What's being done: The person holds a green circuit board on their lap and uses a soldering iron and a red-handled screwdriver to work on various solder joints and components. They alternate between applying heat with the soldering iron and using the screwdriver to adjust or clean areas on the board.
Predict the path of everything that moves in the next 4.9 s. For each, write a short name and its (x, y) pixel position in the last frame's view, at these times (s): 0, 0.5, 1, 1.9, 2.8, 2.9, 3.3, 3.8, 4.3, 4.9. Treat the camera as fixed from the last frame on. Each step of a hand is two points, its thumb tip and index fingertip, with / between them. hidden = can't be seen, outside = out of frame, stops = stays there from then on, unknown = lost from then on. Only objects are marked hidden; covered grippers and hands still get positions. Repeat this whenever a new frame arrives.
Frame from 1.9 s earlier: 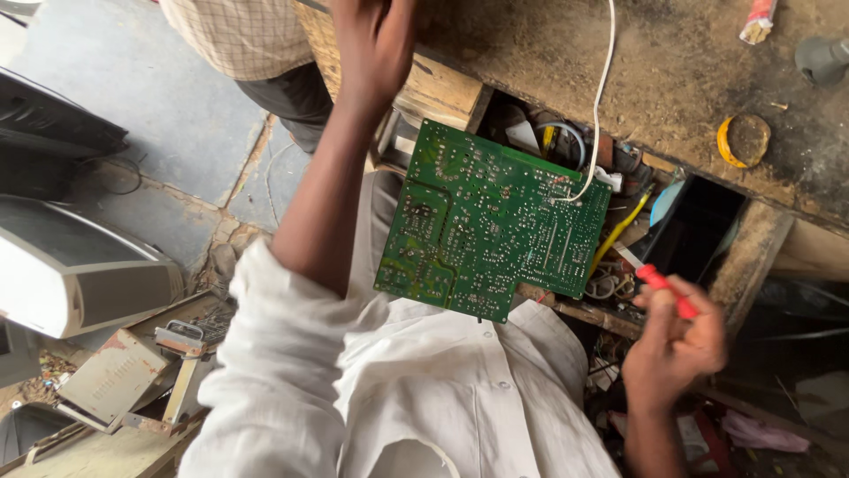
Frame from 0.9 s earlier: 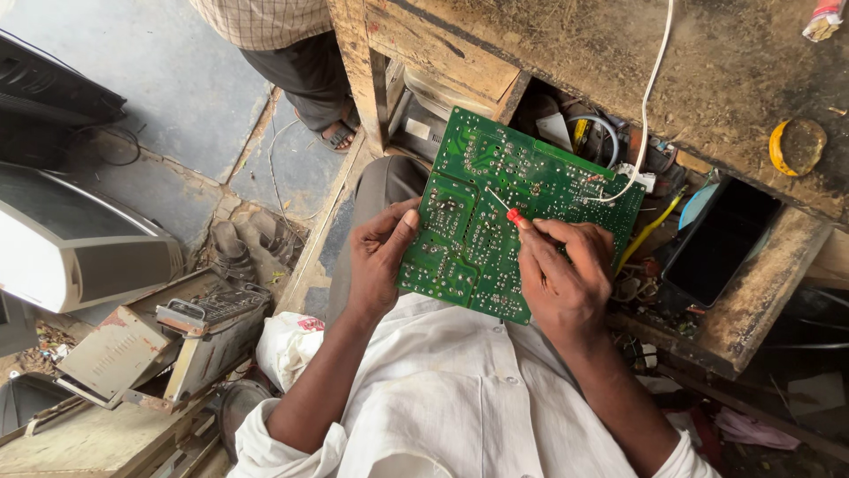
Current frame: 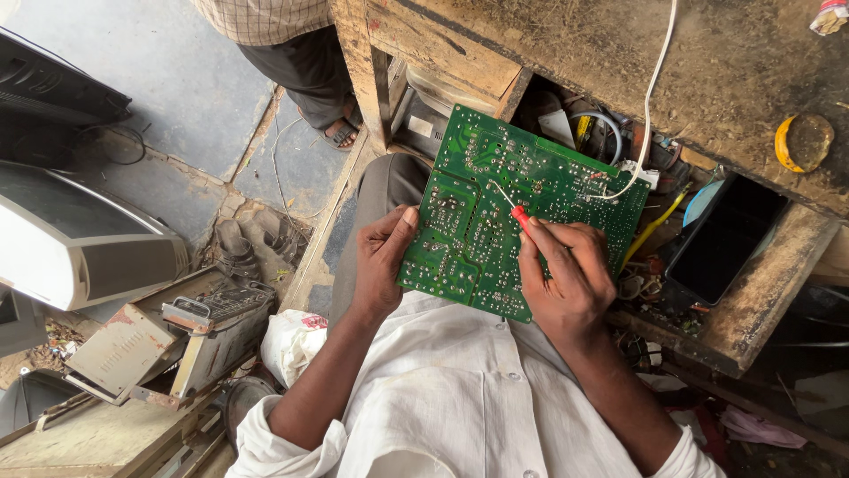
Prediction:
green circuit board: (515, 212) (514, 215) (511, 215) (509, 214) (507, 214) (507, 214) (501, 216) (452, 227) (509, 208) (520, 208)
red-handled screwdriver: (523, 218) (521, 222) (517, 222) (516, 222) (515, 215) (523, 214) (562, 235) (630, 267) stops
left hand: (410, 212)/(429, 233) (409, 212)/(427, 236) (404, 213)/(425, 233) (398, 216)/(430, 215) (398, 217)/(430, 216) (398, 218)/(430, 215) (390, 224)/(420, 221) (385, 258)/(376, 235) (362, 211)/(417, 192) (395, 193)/(459, 183)
right hand: (529, 231)/(529, 216) (525, 234)/(527, 218) (520, 235)/(522, 219) (517, 235)/(523, 213) (516, 230)/(524, 208) (524, 227)/(534, 209) (563, 250)/(573, 235) (747, 296)/(805, 292) (834, 319)/outside outside

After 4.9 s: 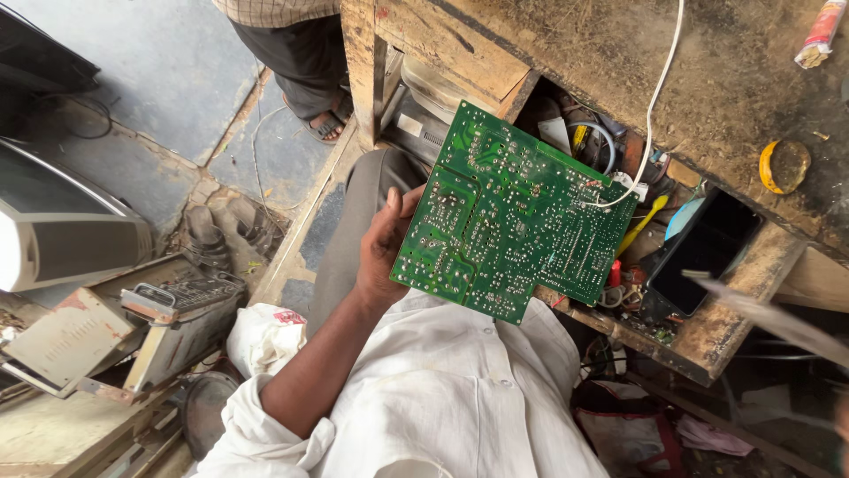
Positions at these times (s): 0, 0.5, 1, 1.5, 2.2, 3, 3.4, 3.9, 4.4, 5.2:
soldering iron: (783, 323) (621, 236) (608, 231) (607, 233) (597, 244) stops
left hand: (387, 188)/(450, 183) (414, 207)/(459, 200) (418, 211)/(459, 203) stops
right hand: (823, 364)/(822, 344) (670, 249)/(670, 241) (655, 244)/(653, 238) (651, 249)/(652, 239) (625, 273)/(634, 265) (623, 269)/(628, 257) (617, 272)/(621, 263) (631, 274)/(642, 260) (624, 270)/(639, 253) (629, 265)/(640, 245)

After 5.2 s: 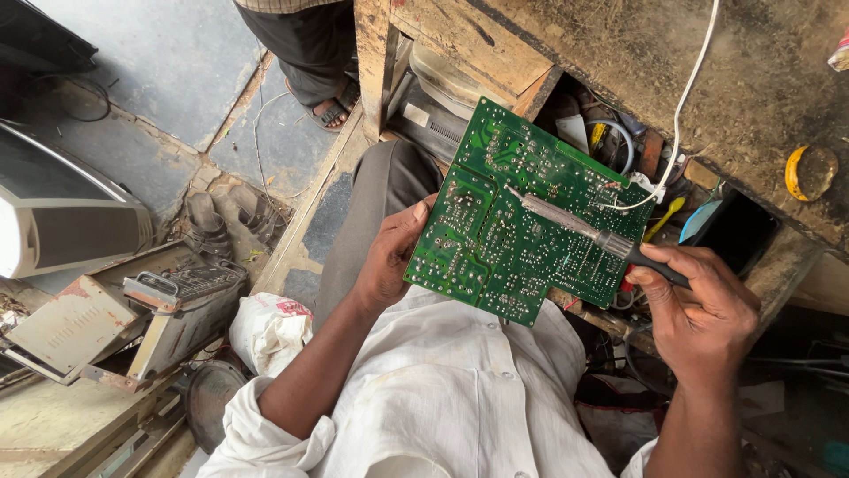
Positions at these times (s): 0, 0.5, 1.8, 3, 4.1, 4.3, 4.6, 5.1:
soldering iron: (602, 239) (600, 243) (600, 242) (584, 244) stops
right hand: (639, 266)/(651, 246) (635, 269)/(643, 250) (639, 261)/(640, 247) (619, 268)/(621, 248) (632, 267)/(628, 247) (629, 266)/(627, 249) (629, 267)/(628, 249) (622, 266)/(619, 250)

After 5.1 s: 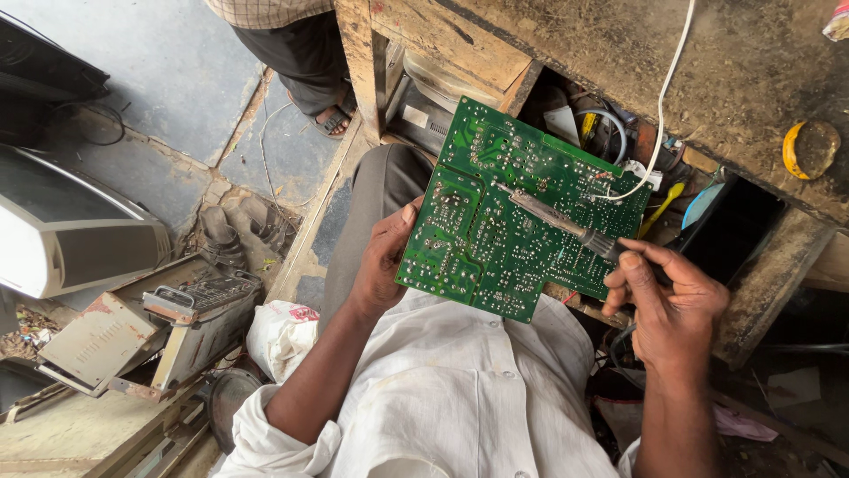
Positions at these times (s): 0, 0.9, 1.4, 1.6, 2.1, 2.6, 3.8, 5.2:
soldering iron: (586, 236) (595, 246) (598, 241) (594, 241) (591, 239) (598, 227) (612, 235) (590, 233)
right hand: (627, 256)/(624, 240) (639, 266)/(635, 253) (643, 268)/(642, 250) (638, 267)/(637, 247) (631, 260)/(635, 245) (634, 244)/(636, 225) (656, 259)/(652, 245) (633, 256)/(628, 239)

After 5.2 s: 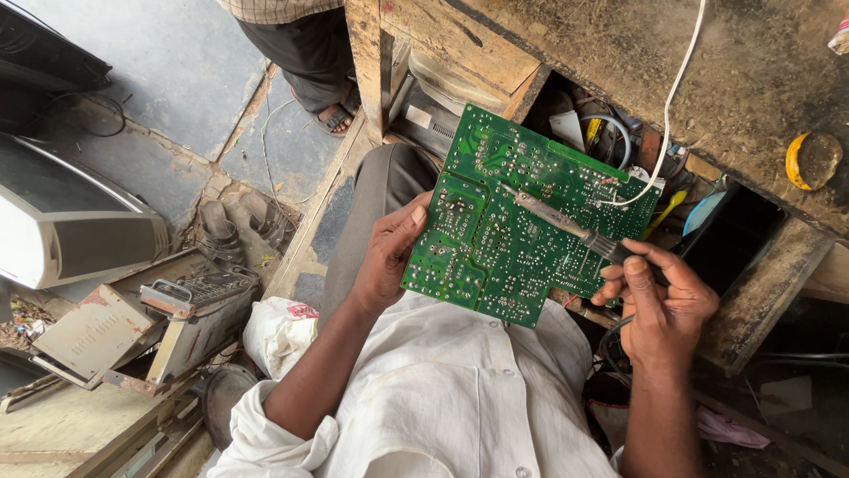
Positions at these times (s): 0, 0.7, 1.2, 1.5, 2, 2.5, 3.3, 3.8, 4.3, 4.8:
soldering iron: (590, 238) (615, 242) (585, 231) (580, 230) (585, 231) (585, 231) (583, 230) (584, 230) (582, 229) (575, 229)
right hand: (633, 261)/(628, 244) (659, 266)/(653, 252) (628, 256)/(623, 238) (622, 253)/(618, 235) (625, 256)/(621, 238) (626, 255)/(622, 239) (623, 254)/(619, 237) (626, 255)/(621, 237) (622, 255)/(618, 237) (615, 253)/(611, 236)

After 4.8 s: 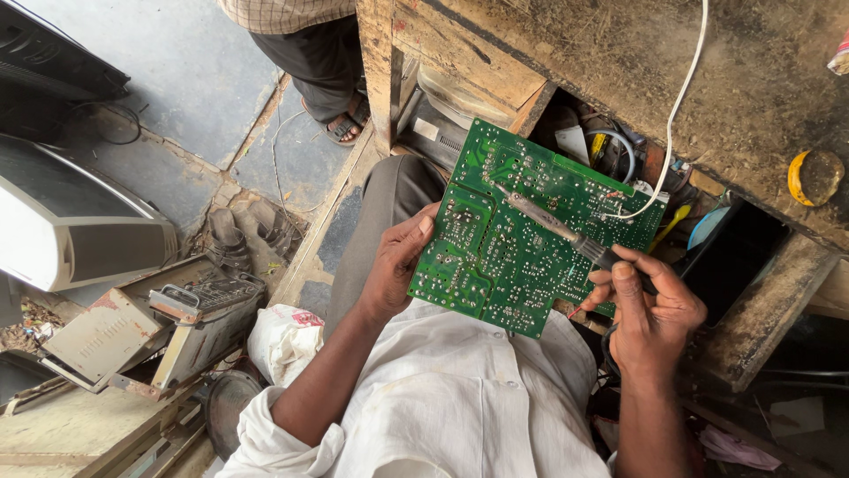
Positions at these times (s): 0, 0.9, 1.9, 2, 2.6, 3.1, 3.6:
soldering iron: (580, 242) (575, 236) (575, 234) (574, 236) (593, 233) (591, 231) (642, 245)
right hand: (620, 266)/(615, 249) (616, 261)/(612, 244) (615, 259)/(610, 244) (614, 262)/(610, 245) (634, 260)/(632, 243) (629, 259)/(627, 244) (691, 280)/(677, 272)

